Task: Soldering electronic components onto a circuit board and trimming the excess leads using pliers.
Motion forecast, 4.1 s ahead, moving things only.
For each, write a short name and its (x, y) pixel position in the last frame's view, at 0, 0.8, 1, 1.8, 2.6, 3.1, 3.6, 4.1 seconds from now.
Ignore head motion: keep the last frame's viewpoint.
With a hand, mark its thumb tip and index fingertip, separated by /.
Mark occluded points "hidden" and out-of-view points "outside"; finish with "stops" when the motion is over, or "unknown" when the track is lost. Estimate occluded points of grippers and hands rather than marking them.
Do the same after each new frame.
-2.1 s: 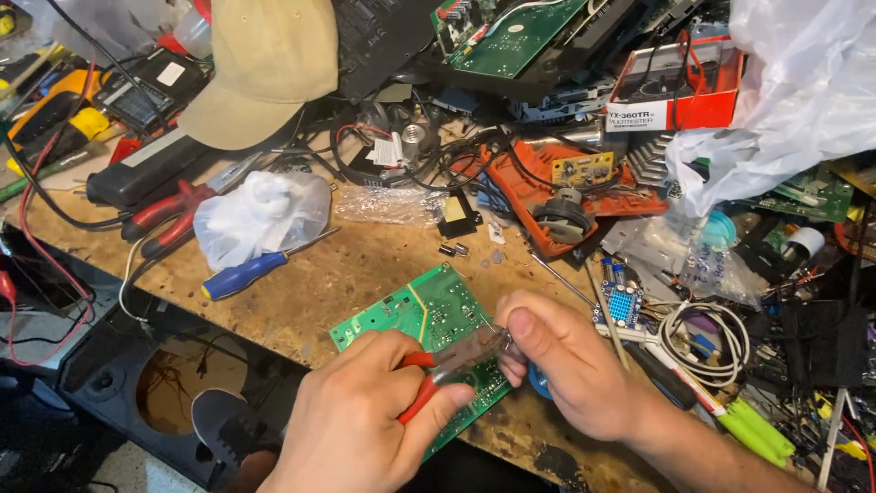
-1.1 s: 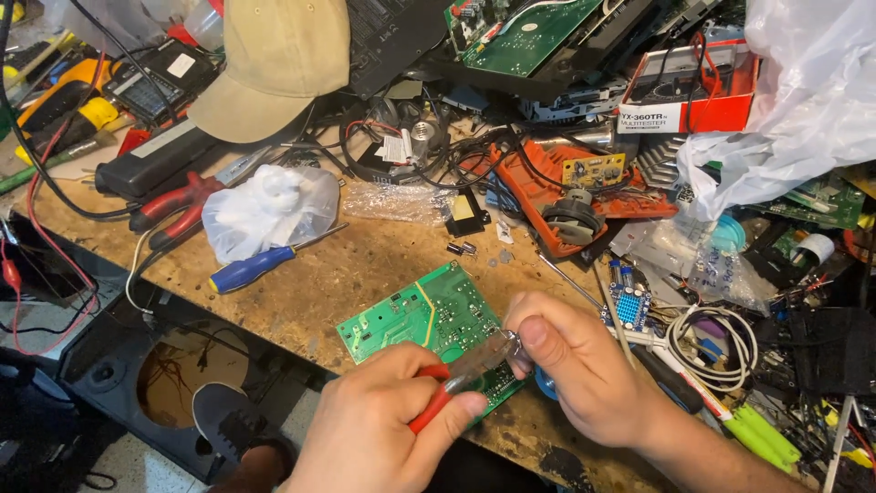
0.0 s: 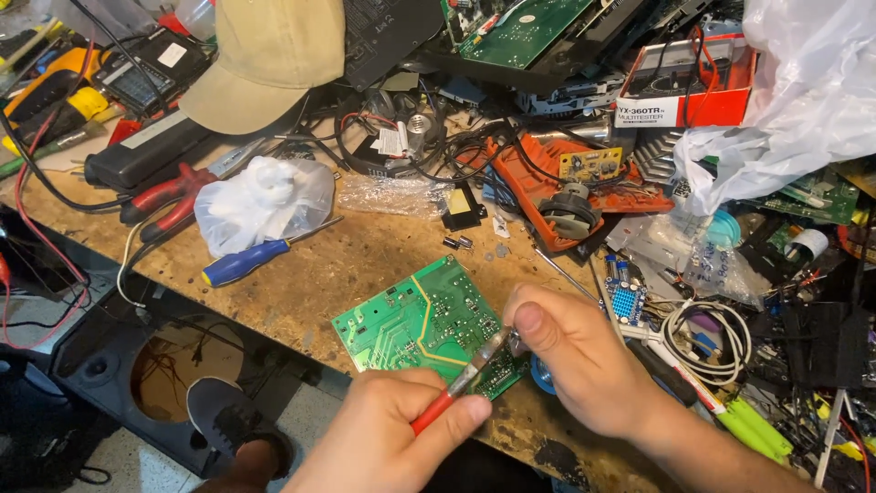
red-handled cutting pliers: (457, 385) (457, 393) (460, 401) (450, 363) (452, 372) (452, 365) (445, 369) (454, 398)
left hand: (484, 406)/(430, 453) (481, 407)/(419, 446) (489, 422)/(454, 480) (459, 380)/(407, 406) (476, 396)/(436, 419) (470, 388)/(419, 406) (440, 371)/(409, 414) (485, 416)/(434, 469)
right hand: (522, 311)/(521, 351) (521, 320)/(520, 352) (527, 322)/(522, 353) (516, 305)/(545, 348) (521, 309)/(539, 348) (524, 305)/(537, 349) (513, 301)/(553, 349) (518, 311)/(533, 359)

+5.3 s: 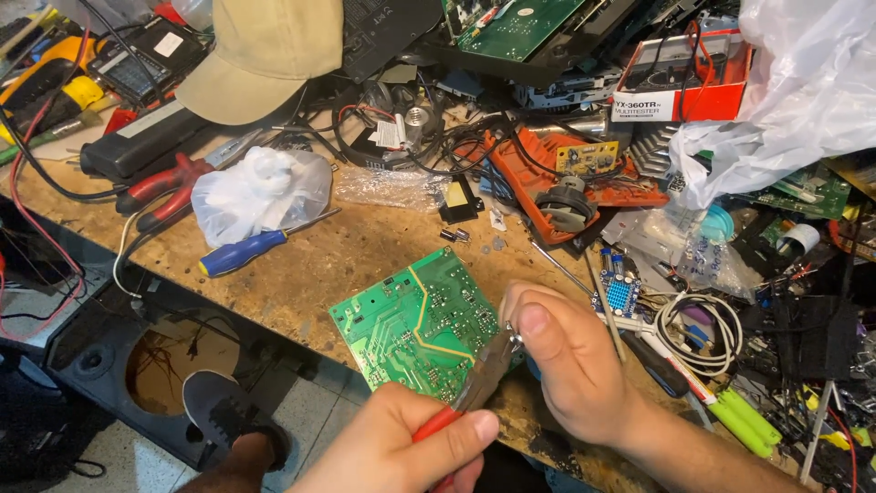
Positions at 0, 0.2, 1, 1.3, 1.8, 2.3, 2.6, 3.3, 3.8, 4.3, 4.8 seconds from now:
red-handled cutting pliers: (458, 405) (455, 385) (440, 361) (439, 367) (454, 397) (433, 364) (435, 369) (431, 353) (436, 358) (432, 343) (429, 351)
small metal-cased electronic component: (513, 333) (505, 318) (497, 309) (499, 310) (505, 323) (481, 296) (486, 297) (478, 290) (490, 298) (493, 296) (489, 307)
left hand: (495, 422)/(466, 487) (484, 398)/(436, 456) (438, 377)/(404, 407) (442, 381)/(407, 409) (487, 421)/(457, 489) (458, 374)/(419, 428) (459, 373)/(426, 427) (447, 363)/(420, 400) (451, 368)/(410, 402) (442, 358)/(400, 386) (429, 365)/(397, 395)
right hand: (526, 309)/(527, 352) (525, 296)/(527, 343) (506, 297)/(541, 338) (509, 302)/(531, 342) (519, 309)/(525, 352) (489, 331)/(489, 321) (493, 321)/(492, 321) (495, 330)/(495, 337) (503, 300)/(494, 297) (505, 296)/(492, 304) (502, 309)/(500, 316)

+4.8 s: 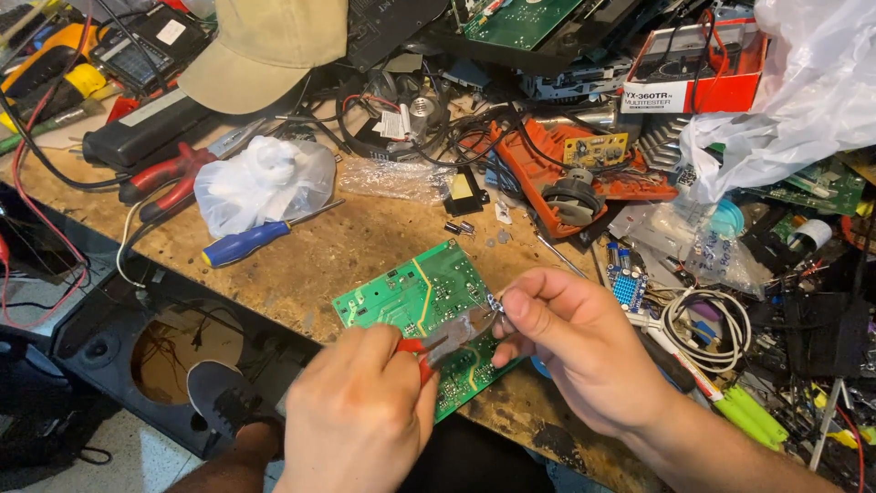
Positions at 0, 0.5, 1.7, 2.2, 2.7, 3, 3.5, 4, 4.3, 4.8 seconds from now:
red-handled cutting pliers: (434, 346) (446, 381) (451, 387) (444, 387) (442, 392) (443, 368) (440, 364) (449, 388) (438, 363) (417, 329)
small metal-cased electronic component: (495, 303) (499, 315) (502, 313) (499, 323) (495, 326) (495, 313) (498, 314) (502, 316) (486, 298) (452, 262)
left hand: (433, 361)/(400, 390) (475, 402)/(400, 437) (482, 409)/(452, 475) (468, 406)/(393, 442) (468, 416)/(428, 481) (461, 391)/(411, 428) (441, 381)/(408, 406) (483, 409)/(438, 466) (463, 370)/(408, 425) (430, 341)/(409, 389)
right hand: (509, 305)/(506, 312) (512, 313)/(493, 313) (501, 293)/(500, 327) (508, 311)/(506, 354) (509, 310)/(494, 346) (508, 301)/(493, 338) (511, 305)/(512, 343) (518, 304)/(483, 333) (497, 313)/(497, 329) (487, 332)/(486, 326)

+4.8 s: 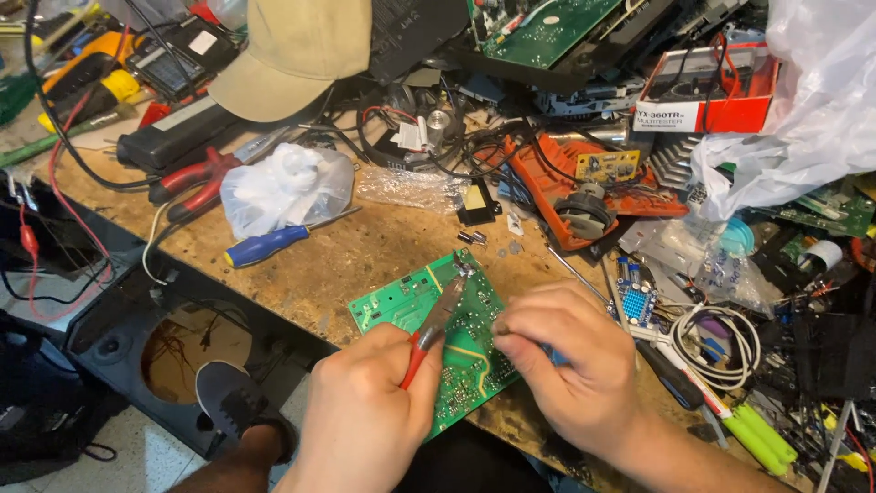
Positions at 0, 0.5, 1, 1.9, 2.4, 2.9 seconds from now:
small metal-cased electronic component: (464, 268) (472, 258) (455, 262) (473, 284) (466, 272) (457, 265)
tiny brown component core: (500, 329) (489, 343) (475, 357) (488, 374) stops
left hand: (442, 345)/(419, 391) (487, 379)/(472, 365) (473, 366)/(469, 359) (475, 369)/(398, 396) stops
right hand: (498, 336)/(497, 331) (493, 356)/(497, 339) (473, 375)/(477, 336) (492, 384)/(486, 368) stops

